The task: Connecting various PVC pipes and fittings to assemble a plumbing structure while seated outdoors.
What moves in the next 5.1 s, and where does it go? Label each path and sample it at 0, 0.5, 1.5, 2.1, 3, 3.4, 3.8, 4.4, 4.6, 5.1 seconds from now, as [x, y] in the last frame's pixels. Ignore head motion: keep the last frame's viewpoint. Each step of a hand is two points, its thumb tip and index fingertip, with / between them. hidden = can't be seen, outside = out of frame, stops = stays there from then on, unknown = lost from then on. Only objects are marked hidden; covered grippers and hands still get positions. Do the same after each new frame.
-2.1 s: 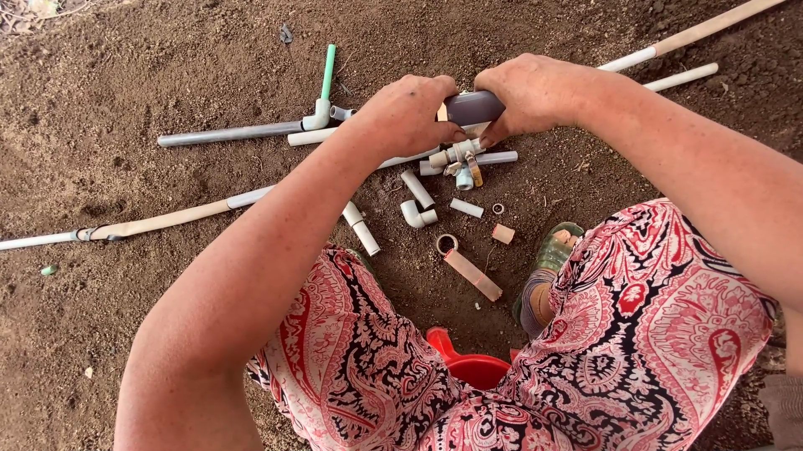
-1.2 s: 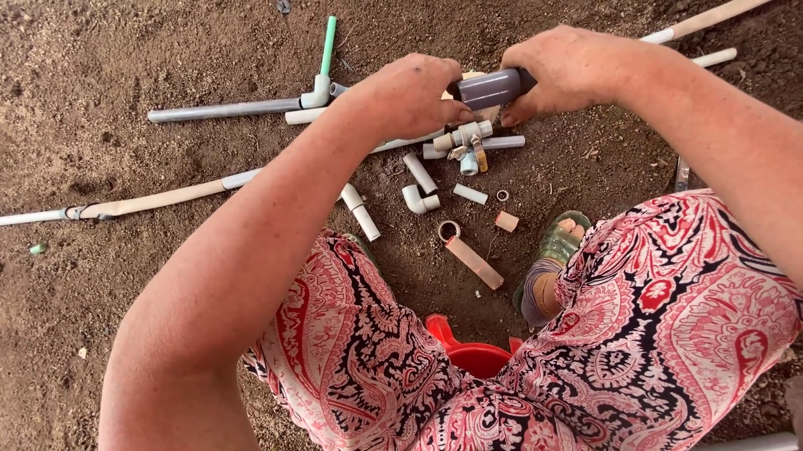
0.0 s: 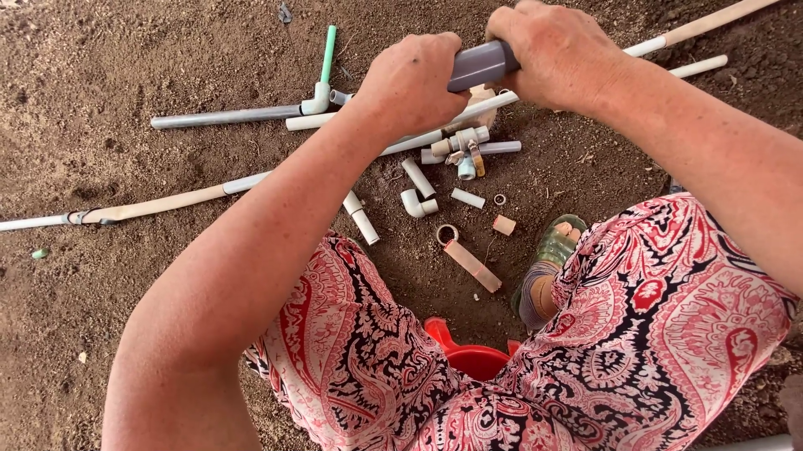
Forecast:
short blue-grey pipe piece: [481, 65] [478, 78] [481, 92] [435, 219] stops
grey ball valve with yellow handle: [459, 142] [459, 142] [459, 142] [459, 142] [459, 142] [459, 142] [459, 142] [447, 136] [431, 133] [439, 138]
left hand: [456, 94]/[449, 72] [481, 116]/[460, 82] [471, 134]/[454, 95] [468, 129]/[455, 98] [479, 65]/[471, 56] [474, 105]/[464, 77] [420, 139]/[413, 123] [436, 150]/[426, 121] [439, 153]/[431, 140] [428, 163]/[425, 141]
right hand: [500, 76]/[499, 47] [502, 93]/[505, 69] [492, 124]/[507, 92] [500, 98]/[509, 82] [472, 79]/[493, 78] [486, 81]/[492, 67] [478, 148]/[480, 125] [460, 151]/[455, 120] [442, 143]/[429, 112] [449, 148]/[442, 113]

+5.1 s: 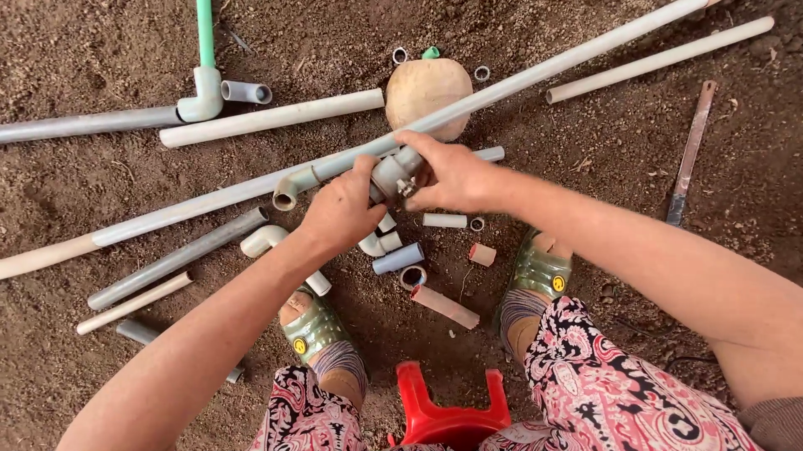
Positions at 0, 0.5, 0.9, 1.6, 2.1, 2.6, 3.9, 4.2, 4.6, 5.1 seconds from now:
grey ball valve with yellow handle: [394, 173] [368, 185] [365, 196] [360, 189] [357, 183] [323, 164] [370, 191] [398, 226] [395, 248] [395, 248]
medium pale grey-green straight pipe: [662, 59] [645, 65] [563, 123] [536, 195] [532, 156] [485, 102] [486, 94] [500, 100] [500, 106] [500, 106]
left hand: [382, 207]/[374, 170] [363, 213]/[359, 169] [368, 216]/[360, 175] [394, 226]/[381, 205] [397, 220]/[390, 206] [369, 194]/[366, 194] [380, 225]/[364, 193] [393, 252]/[379, 216] [298, 207]/[290, 199] [303, 198]/[284, 172]
right hand: [410, 204]/[396, 137] [571, 117]/[557, 99] [467, 146]/[460, 143] [404, 238]/[405, 224] [404, 227]/[384, 175] [438, 141]/[437, 169] [451, 93]/[459, 89] [450, 113]/[455, 113] [461, 109]/[465, 109] [458, 120]/[464, 118]

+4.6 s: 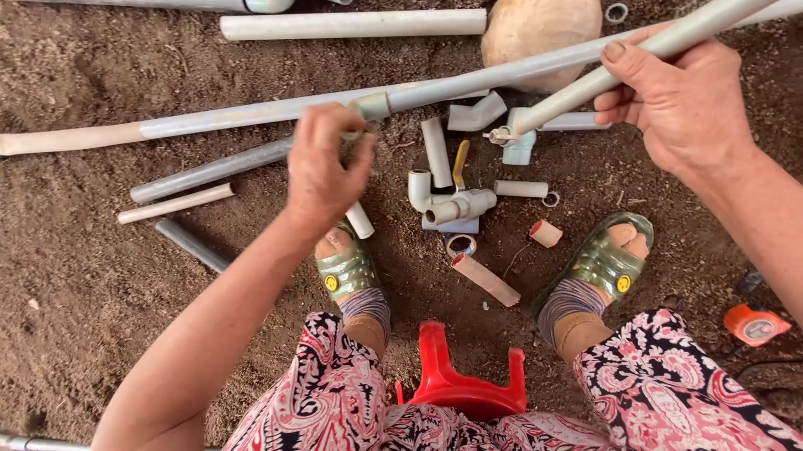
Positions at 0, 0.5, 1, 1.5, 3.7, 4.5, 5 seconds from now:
medium pale grey-green straight pipe: [640, 56] [637, 58] [531, 94] [535, 103] [605, 33] [621, 39] [626, 44]
short lavender-grey pipe: [571, 121] [571, 121] [571, 121] [524, 145] [545, 214] stops
left hand: [364, 134]/[360, 123] [367, 126]/[351, 90] [367, 126]/[335, 104] [384, 135]/[365, 127] [454, 119]/[447, 101] [441, 109]/[438, 93] [458, 133]/[462, 98]
right hand: [603, 48]/[604, 49] [590, 63]/[598, 61] [561, 132]/[567, 119] [513, 163]/[514, 131] outside outside/[662, 4] [595, 43]/[599, 37]

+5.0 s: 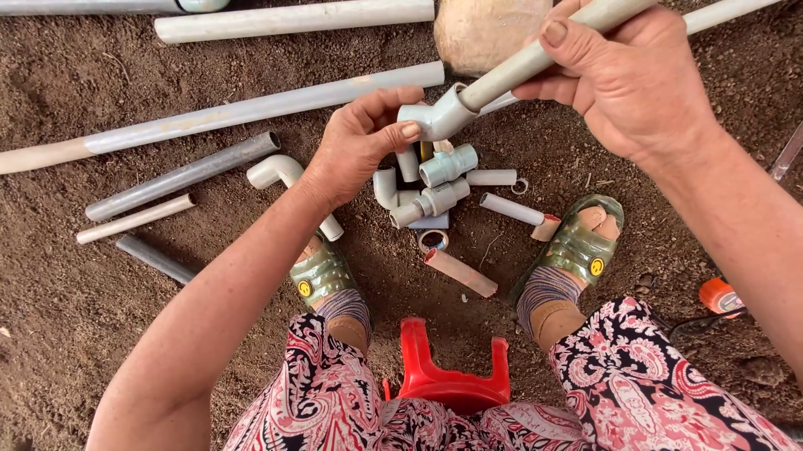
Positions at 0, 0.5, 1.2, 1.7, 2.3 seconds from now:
medium pale grey-green straight pipe: [577, 28] [561, 37] [547, 48] [560, 57] [595, 44]
pale grey 45-degree elbow fitting: [438, 116] [429, 120] [430, 149] [420, 155] [420, 155]
left hand: [417, 130]/[419, 93] [430, 144]/[413, 91] [446, 170]/[443, 123] [311, 79]/[309, 62] [260, 11]/outside
right hand: [545, 28]/[549, 22] [522, 43]/[525, 37] [481, 86]/[495, 76] [538, 47]/[543, 43] [548, 57]/[555, 49]

